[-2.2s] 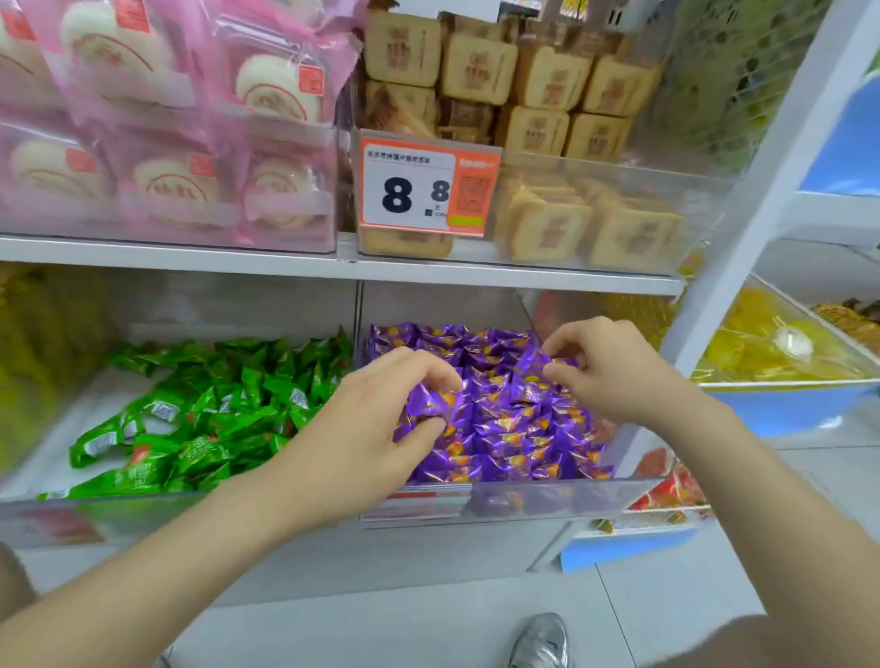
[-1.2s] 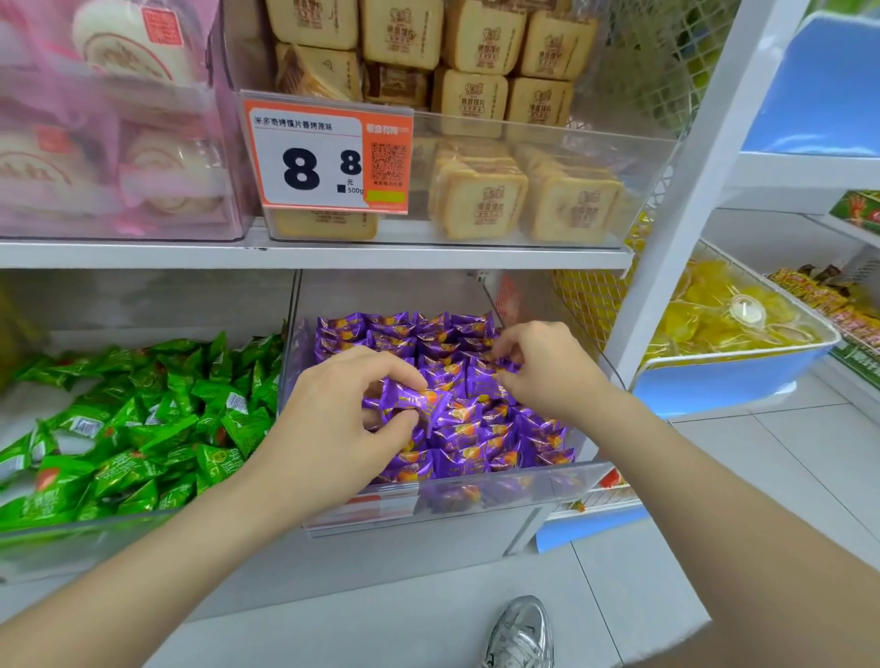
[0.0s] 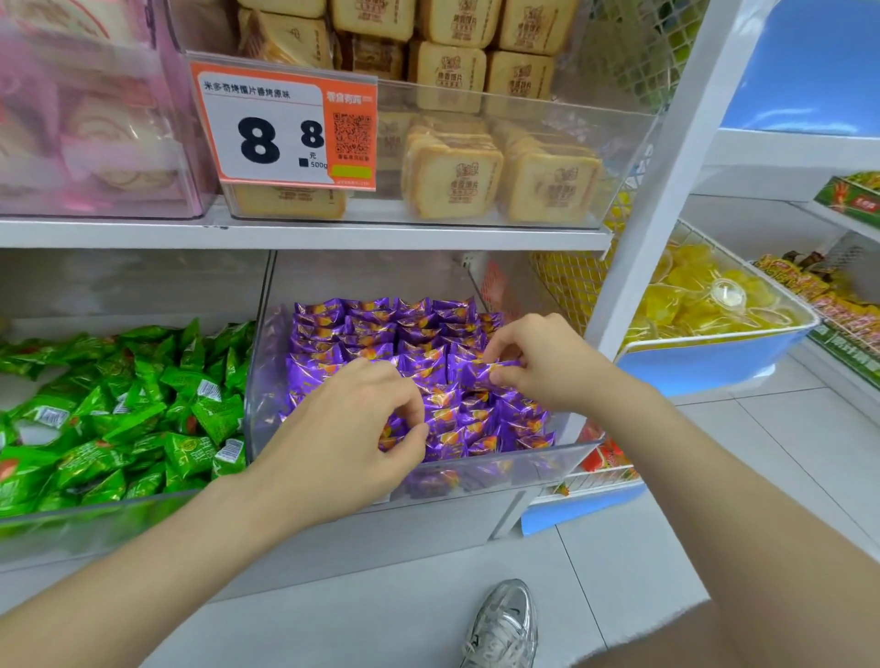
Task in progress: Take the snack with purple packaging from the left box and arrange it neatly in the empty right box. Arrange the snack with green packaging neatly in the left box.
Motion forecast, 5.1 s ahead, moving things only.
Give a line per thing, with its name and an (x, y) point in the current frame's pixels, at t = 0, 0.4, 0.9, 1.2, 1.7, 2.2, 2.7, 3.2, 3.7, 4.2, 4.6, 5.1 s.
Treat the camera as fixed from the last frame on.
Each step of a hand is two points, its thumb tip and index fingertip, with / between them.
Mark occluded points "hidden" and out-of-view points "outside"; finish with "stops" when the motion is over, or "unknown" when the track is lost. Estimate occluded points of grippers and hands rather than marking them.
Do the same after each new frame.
clear plastic bin of purple snacks: (413, 399) (413, 399) (413, 399) (413, 399) (411, 401) (415, 360) (423, 355) (433, 346) stops
pile of green snack packets: (124, 420) (124, 420) (124, 420) (124, 420) (124, 420) (124, 420) (124, 420) (80, 429) (117, 432) (132, 429) (146, 428) (126, 440)
left hand: (423, 428)/(414, 434) (421, 441)/(408, 444) (414, 442)/(406, 449) (418, 441)/(405, 446) (358, 491)/(341, 474) (336, 442)/(338, 421) (332, 414)/(318, 407) outside (40, 481)/(29, 434) (20, 453)/(100, 392) (69, 395)/(78, 345) (72, 405)/(81, 370)
right hand: (486, 374)/(485, 364) (472, 379)/(465, 362) (480, 364)/(462, 361) (481, 366)/(461, 359) (485, 475)/(485, 461) (480, 398)/(477, 395) (404, 407)/(398, 380) (76, 480)/(71, 392) (117, 415)/(93, 375) (61, 386)/(75, 324) (76, 359)/(131, 359) (115, 374)/(123, 383)

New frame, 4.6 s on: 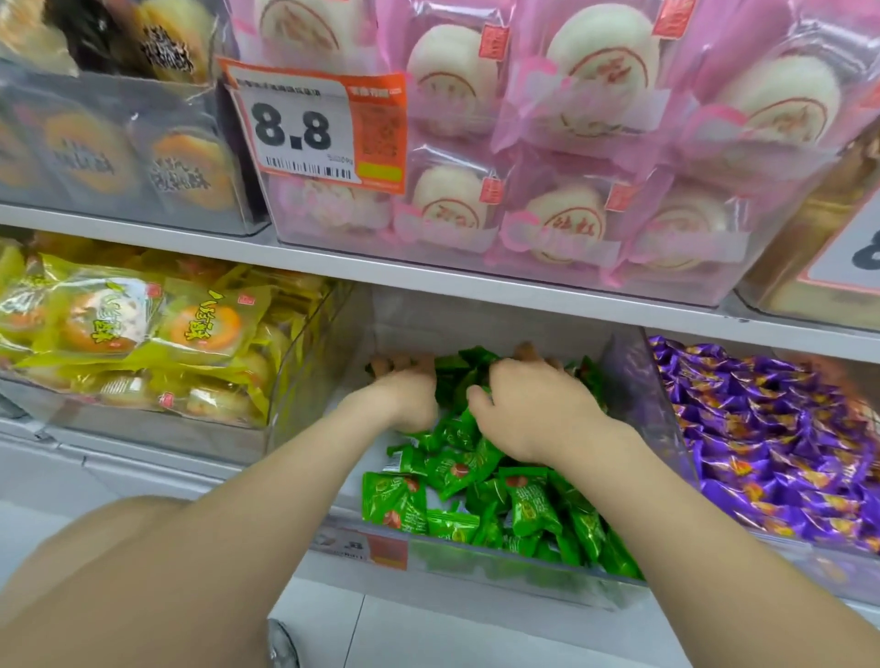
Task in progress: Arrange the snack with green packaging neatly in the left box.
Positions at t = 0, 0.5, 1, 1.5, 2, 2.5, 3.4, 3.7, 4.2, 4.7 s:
green snack packet: hidden (465, 389) (444, 382) (446, 384) (434, 380) (397, 362) (375, 353) (339, 350) stops
green snack packet: hidden hidden hidden hidden hidden hidden hidden (416, 429) (380, 386) (341, 390)
yellow-wrapped round pastry: (204, 325) (204, 325) (204, 325) (204, 325) (204, 325) (204, 325) (204, 325) (204, 325) (173, 323) (175, 327)
left hand: (422, 406)/(422, 360) (446, 424)/(448, 392) (456, 389)/(458, 349) (416, 400)/(411, 377) (417, 468)/(432, 459) (389, 447)/(384, 437) (359, 406)/(359, 416) (295, 441)/(316, 400) (272, 414)/(287, 393) (336, 375)/(339, 347)
right hand: (475, 391)/(500, 396) (489, 408)/(483, 413) (459, 385)/(455, 368) (459, 391)/(471, 377) (455, 381)/(457, 365) (416, 364)/(414, 348) (406, 341)/(414, 326) (417, 442)/(439, 431) (400, 384)/(392, 373) (375, 387)/(373, 364)

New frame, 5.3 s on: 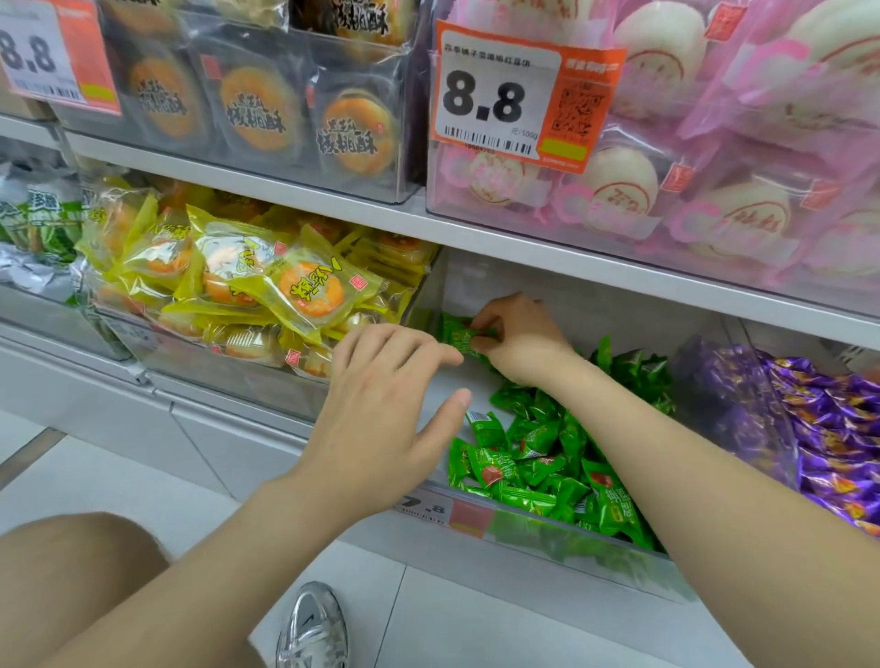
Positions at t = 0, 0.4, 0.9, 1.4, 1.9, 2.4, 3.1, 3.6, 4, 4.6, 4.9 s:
green snack packet: (470, 340) (447, 334) (459, 336) stops
green snack packet: hidden hidden hidden (495, 391) (489, 382) (474, 356) (461, 347) (453, 341) (453, 340) (458, 346) (458, 346)
green snack packet: hidden hidden hidden hidden hidden hidden hidden hidden hidden (494, 413) (513, 397)
yellow-wrapped round pastry: (311, 287) (311, 287) (311, 287) (311, 287) (311, 287) (324, 290) (343, 268) stops
left hand: (463, 392)/(455, 366) (449, 402)/(444, 408) (451, 403)/(445, 412) (473, 398)/(459, 349) (512, 412)/(464, 358) (401, 344)/(377, 312) (448, 409)/(447, 407) (454, 406)/(439, 425) (455, 405)/(437, 426) (472, 410)/(474, 393) (482, 390)/(483, 360)
right hand: (474, 340)/(472, 330) (463, 335)/(465, 326) (472, 349)/(472, 345) (508, 381)/(487, 368) (498, 371)/(496, 357) (476, 357)/(481, 345) (471, 355)/(463, 343) (470, 342)/(464, 337) (469, 351)/(469, 329) (482, 431)/(476, 398) (480, 431)/(487, 378)

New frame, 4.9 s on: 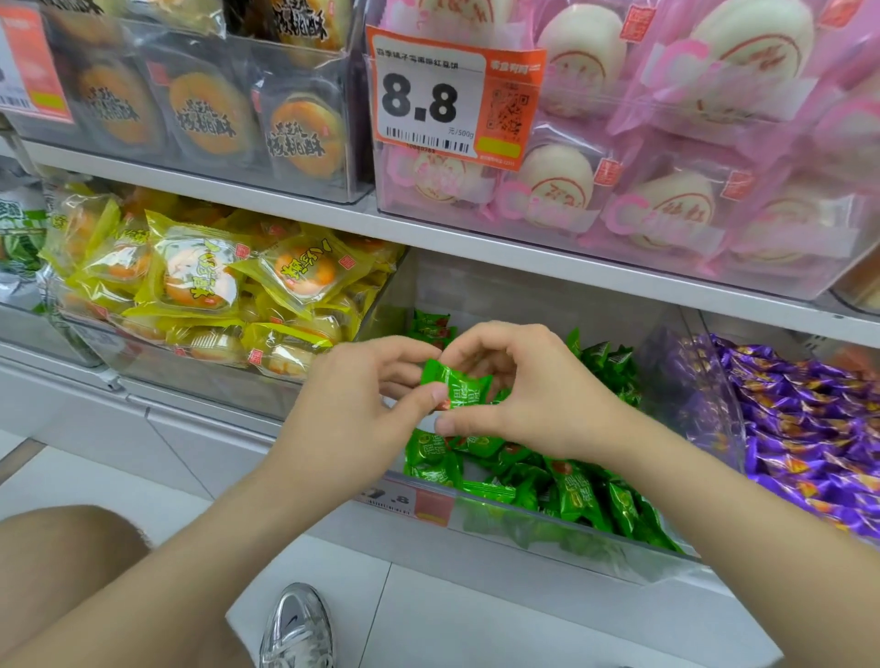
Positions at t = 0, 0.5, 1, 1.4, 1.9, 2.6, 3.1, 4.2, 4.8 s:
green snack packet: (457, 387) (444, 361) (422, 356) stops
green snack packet: (432, 457) (432, 457) (432, 457) (432, 457) (427, 457) (433, 377) (413, 364) hidden (416, 366)
green snack packet: hidden (455, 433) (455, 433) (455, 433) (455, 433) (455, 433) (455, 433) (470, 385) (457, 372)
left hand: (440, 384)/(441, 354) (368, 355)/(368, 342) (376, 371)/(382, 358) (385, 384)/(383, 378) (385, 379)/(385, 378) (376, 373)/(376, 370) (373, 389)/(381, 342) (453, 392)/(450, 371) (397, 363)/(403, 350)
right hand: (438, 423)/(445, 372) (458, 365)/(457, 349) (432, 362)/(437, 346) (422, 435)/(422, 410) (420, 463)/(431, 437) (437, 381)/(437, 365) (420, 370)/(424, 353) (467, 418)/(468, 383) (462, 378)/(469, 362)

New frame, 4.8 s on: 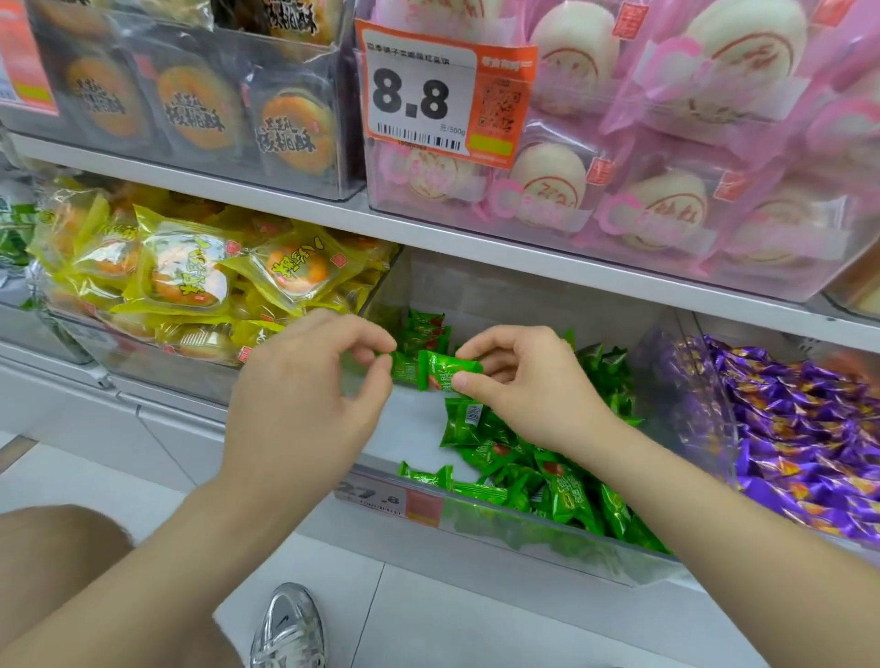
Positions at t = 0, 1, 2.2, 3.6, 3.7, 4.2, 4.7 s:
green snack packet: (448, 372) (405, 376) (405, 376) (405, 376) (405, 376) hidden hidden
green snack packet: (463, 423) (463, 423) (429, 396) (404, 383) (404, 383) hidden hidden
green snack packet: (426, 475) (426, 475) (426, 475) (445, 482) (447, 483) (486, 435) (459, 330)
green snack packet: hidden hidden (480, 492) (480, 492) (480, 492) (460, 454) (432, 390)
left hand: (387, 362)/(393, 349) (368, 374)/(377, 355) (368, 372)/(367, 366) (442, 453)/(426, 463) (470, 475)/(440, 465) (485, 425)/(473, 438) (470, 408)/(452, 347)
right hand: (454, 377)/(461, 361) (444, 379)/(445, 362) (430, 396)/(433, 382) (452, 356)/(457, 366) (478, 367)/(481, 379) (502, 377)/(501, 381) (480, 333)/(472, 325)

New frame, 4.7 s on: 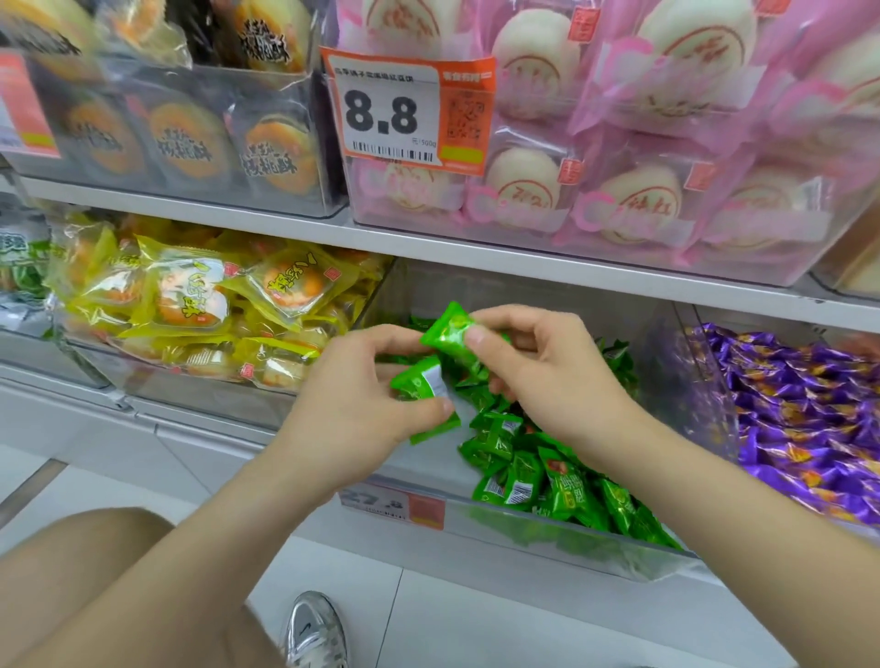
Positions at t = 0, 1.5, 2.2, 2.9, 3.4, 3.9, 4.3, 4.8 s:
green snack packet: (452, 335) (381, 412) (381, 412) hidden hidden hidden hidden hidden
green snack packet: (425, 395) (377, 355) (396, 392) (381, 427) (388, 426) (388, 426) (388, 426) hidden
green snack packet: hidden hidden hidden hidden (518, 479) (520, 479) (549, 402) (523, 373)
green snack packet: hidden hidden hidden hidden (479, 448) (496, 451) (511, 431) (479, 363)
left hand: (464, 410)/(445, 352) (379, 348)/(365, 340) (331, 352)/(337, 339) (341, 368)/(344, 351) (382, 381)/(388, 373) (474, 456)/(510, 432) (498, 433)/(498, 432) (479, 365)/(515, 355)
right hand: (471, 336)/(464, 329) (397, 380)/(384, 355) (406, 399)/(418, 380) (381, 434)/(388, 410) (460, 410)/(449, 387) (510, 488)/(527, 464) (545, 407)/(567, 408) (523, 338)/(546, 381)

